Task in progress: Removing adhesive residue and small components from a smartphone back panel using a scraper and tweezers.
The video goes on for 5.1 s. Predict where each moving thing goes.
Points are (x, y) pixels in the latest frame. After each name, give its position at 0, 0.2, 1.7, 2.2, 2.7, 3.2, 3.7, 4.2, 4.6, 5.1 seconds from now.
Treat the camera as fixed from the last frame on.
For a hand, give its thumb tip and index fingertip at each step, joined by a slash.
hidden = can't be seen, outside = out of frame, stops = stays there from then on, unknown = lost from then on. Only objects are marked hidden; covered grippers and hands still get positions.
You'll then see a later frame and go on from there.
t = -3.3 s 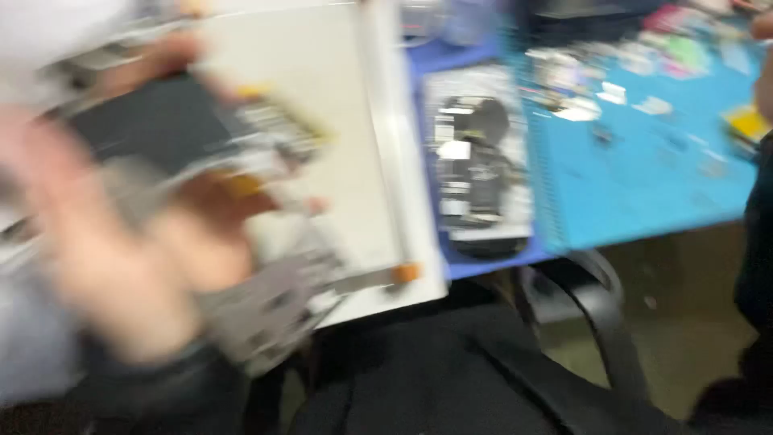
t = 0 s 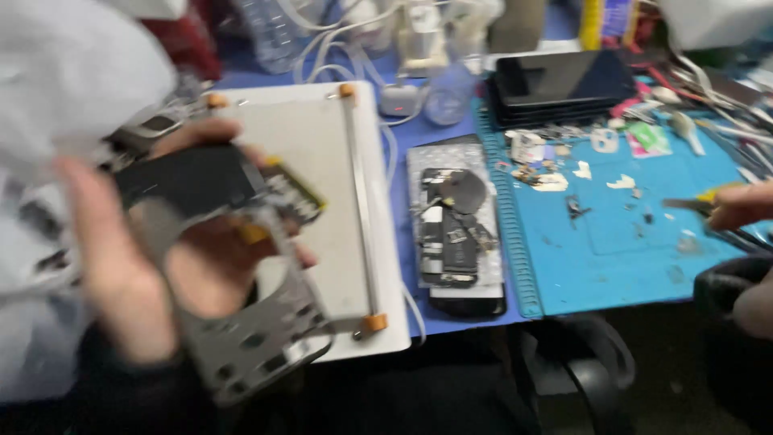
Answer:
phone back panel with round cutout: (220, 268) (272, 242) (179, 329) (201, 322) (208, 304) (204, 310) (196, 314) (194, 316) (183, 333) (160, 357)
metal spatula scraper: hidden (564, 216) (271, 298) (283, 294) (267, 291) (270, 294) (273, 293) (275, 291) (286, 307) (279, 304)
razor blade with yellow tape: (290, 193) (316, 181) (197, 279) (217, 269) (224, 254) (221, 260) (219, 264) (213, 267) (203, 283) (172, 306)
left hand: (55, 166)/(227, 142) (110, 143)/(250, 131) (41, 258)/(166, 228) (75, 243)/(175, 221) (74, 233)/(174, 196) (78, 241)/(179, 201) (73, 241)/(174, 205) (72, 241)/(173, 216) (50, 262)/(165, 220) outside/(162, 228)

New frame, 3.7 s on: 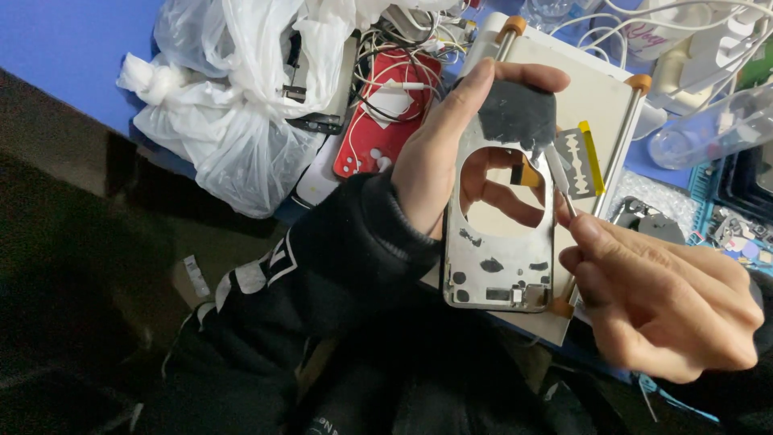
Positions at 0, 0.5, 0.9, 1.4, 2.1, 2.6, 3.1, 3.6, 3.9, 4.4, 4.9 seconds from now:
phone back panel with round cutout: (501, 195) (509, 196) (507, 204) (517, 214) (505, 211) (505, 211) (508, 212) (501, 213) (508, 215) (519, 214) (536, 208)
metal spatula scraper: (574, 217) (580, 216) (605, 238) (595, 231) (568, 228) (599, 230) (589, 253) (577, 243) (590, 246) (692, 182) (671, 178)
razor blade with yellow tape: (577, 162) (582, 162) (581, 171) (584, 175) (572, 174) (576, 177) (579, 184) (572, 186) (579, 186) (598, 186) (620, 182)
left hand: (477, 63)/(557, 82) (484, 64)/(559, 92) (478, 72)/(559, 91) (511, 66)/(576, 98) (483, 65)/(556, 96) (476, 62)/(563, 97) (488, 54)/(581, 101) (467, 86)/(552, 140) (470, 95)/(567, 127) (507, 63)/(597, 92) (508, 43)/(606, 97)
right hand: (595, 258)/(593, 247) (591, 249)/(614, 270) (616, 274)/(665, 308) (604, 270)/(651, 309) (578, 266)/(589, 276) (631, 295)/(627, 257) (607, 287)/(660, 325) (592, 288)/(632, 322) (612, 307)/(640, 325) (738, 219)/(716, 207) (757, 179)/(696, 165)

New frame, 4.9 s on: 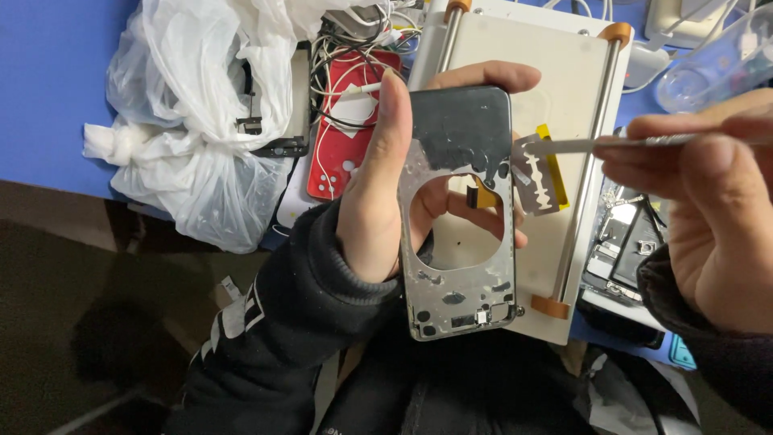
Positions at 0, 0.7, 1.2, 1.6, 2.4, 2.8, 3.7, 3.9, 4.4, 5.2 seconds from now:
phone back panel with round cutout: (458, 213) (465, 210) (452, 214) (463, 220) (471, 214) (472, 216) (471, 225) (466, 225) (462, 223) (461, 222)
metal spatula scraper: (628, 144) (618, 155) (617, 139) (615, 128) (620, 125) (620, 113) (630, 97) (628, 101) (624, 106) (631, 105)
razor blade with yellow tape: (539, 172) (530, 167) (521, 175) (541, 167) (539, 165) (539, 154) (547, 140) (545, 146) (545, 161) (549, 167)
left hand: (368, 57)/(521, 77) (388, 93)/(517, 100) (357, 80)/(515, 90) (370, 97)/(524, 102) (384, 59)/(526, 80) (384, 63)/(524, 85) (395, 73)/(528, 96) (383, 66)/(527, 99) (378, 66)/(529, 96) (370, 67)/(527, 99)
right hand: (718, 133)/(657, 124) (674, 150)/(632, 139) (770, 172)/(735, 164) (546, 190)/(544, 174) (544, 162)/(538, 168) (543, 143)/(540, 159) (553, 127)/(549, 135) (550, 139)/(549, 144) (549, 151)/(548, 159) (551, 163)/(548, 168)

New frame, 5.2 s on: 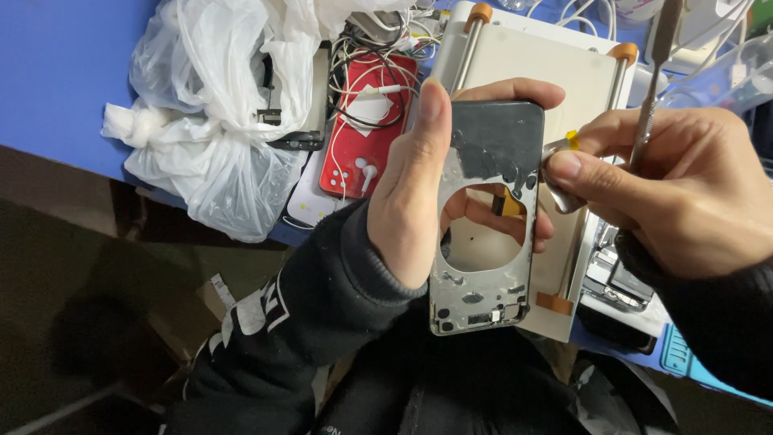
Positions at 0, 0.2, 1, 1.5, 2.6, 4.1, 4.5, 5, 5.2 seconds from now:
metal spatula scraper: (646, 115) (652, 119) (644, 125) (658, 120) (633, 121) (615, 127) (613, 141) (603, 146) (603, 146)
razor blade with yellow tape: (563, 172) (567, 175) (556, 173) (568, 175) (562, 173) (546, 180) (548, 193) stops
left hand: (415, 60)/(552, 103) (422, 67)/(552, 108) (424, 64)/(545, 100) (410, 65)/(546, 103) (418, 61)/(548, 105) (411, 105)/(513, 99) (415, 95)/(519, 85) (448, 133)/(518, 104) (445, 91)/(522, 90)
right hand: (566, 167)/(562, 173) (567, 166)/(567, 178) (561, 168)/(556, 169) (569, 160)/(575, 170) (567, 157)/(569, 161) (562, 157)/(568, 162) (562, 167)/(556, 169) (551, 173)/(541, 172) (551, 172)/(542, 167)

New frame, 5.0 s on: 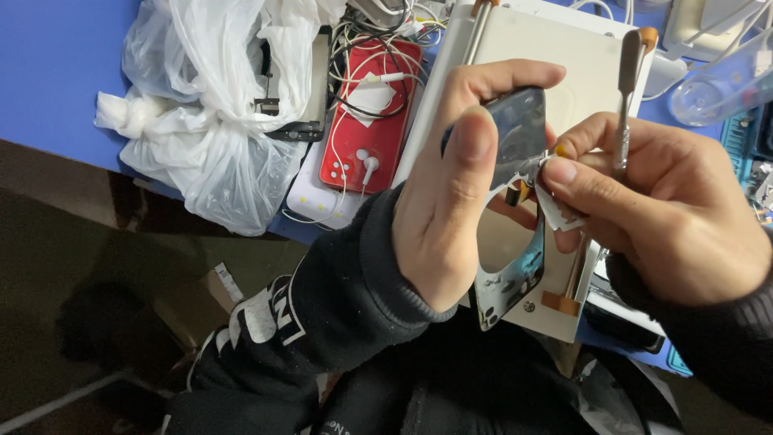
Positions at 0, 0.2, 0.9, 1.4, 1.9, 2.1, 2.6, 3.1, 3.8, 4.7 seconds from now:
phone back panel with round cutout: (510, 209) (508, 208) (511, 208) (514, 212) (508, 207) (504, 206) (495, 186) (535, 134) (580, 159) (489, 128)
metal spatula scraper: (622, 139) (622, 139) (630, 136) (631, 143) (623, 136) (621, 135) (699, 148) (764, 139) hidden (721, 202)
razor blade with yellow tape: (559, 190) (560, 187) (565, 185) (568, 188) (562, 182) (561, 179) (640, 193) (671, 171) (677, 37) (627, 204)
left hand: (460, 127)/(535, 93) (457, 79)/(539, 78) (435, 72)/(539, 80) (458, 83)/(547, 88) (454, 61)/(549, 71) (432, 61)/(542, 73) (380, 58)/(489, 51) (495, 140)/(458, 47) (495, 72)/(631, 128) (393, 54)/(544, 92)
right hand: (565, 167)/(554, 166) (566, 165)/(556, 161) (576, 161)/(569, 159) (574, 162)/(569, 159) (574, 159)/(564, 157) (577, 157)/(566, 156) (654, 173)/(658, 202) (688, 153)/(685, 192) outside/(683, 1) (645, 209)/(645, 198)

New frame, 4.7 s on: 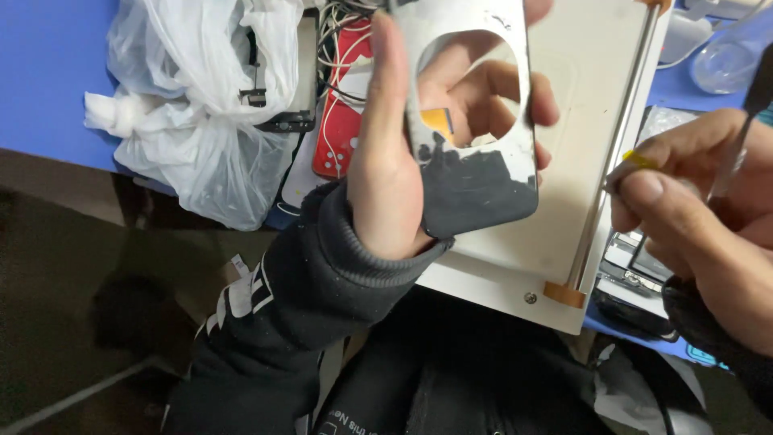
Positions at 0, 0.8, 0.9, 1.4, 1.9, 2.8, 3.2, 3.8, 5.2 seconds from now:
phone back panel with round cutout: (471, 97) (486, 125) (488, 126) (495, 134) (485, 131) (499, 137) (478, 118) (486, 118) (456, 108)
metal spatula scraper: (732, 163) (685, 146) (682, 146) (666, 159) (655, 168) (646, 161) (704, 145) (681, 158) (692, 160)
razor blade with yellow tape: (630, 173) (578, 177) (576, 179) (566, 185) (563, 189) (562, 188) (618, 152) (587, 192) (600, 176)
left hand: (361, 22)/(531, 56) (391, 51)/(517, 61) (393, 52)/(516, 60) (405, 57)/(522, 76) (406, 65)/(523, 94) (388, 41)/(514, 73) (396, 42)/(508, 44) (403, 44)/(512, 45) (362, 73)/(429, 78)
right hand: (648, 176)/(650, 165) (572, 191)/(590, 177) (569, 192)/(588, 177) (556, 198)/(569, 181) (553, 200)/(557, 186) (549, 198)/(555, 189) (599, 178)/(607, 163) (591, 201)/(601, 192) (597, 184)/(584, 177)

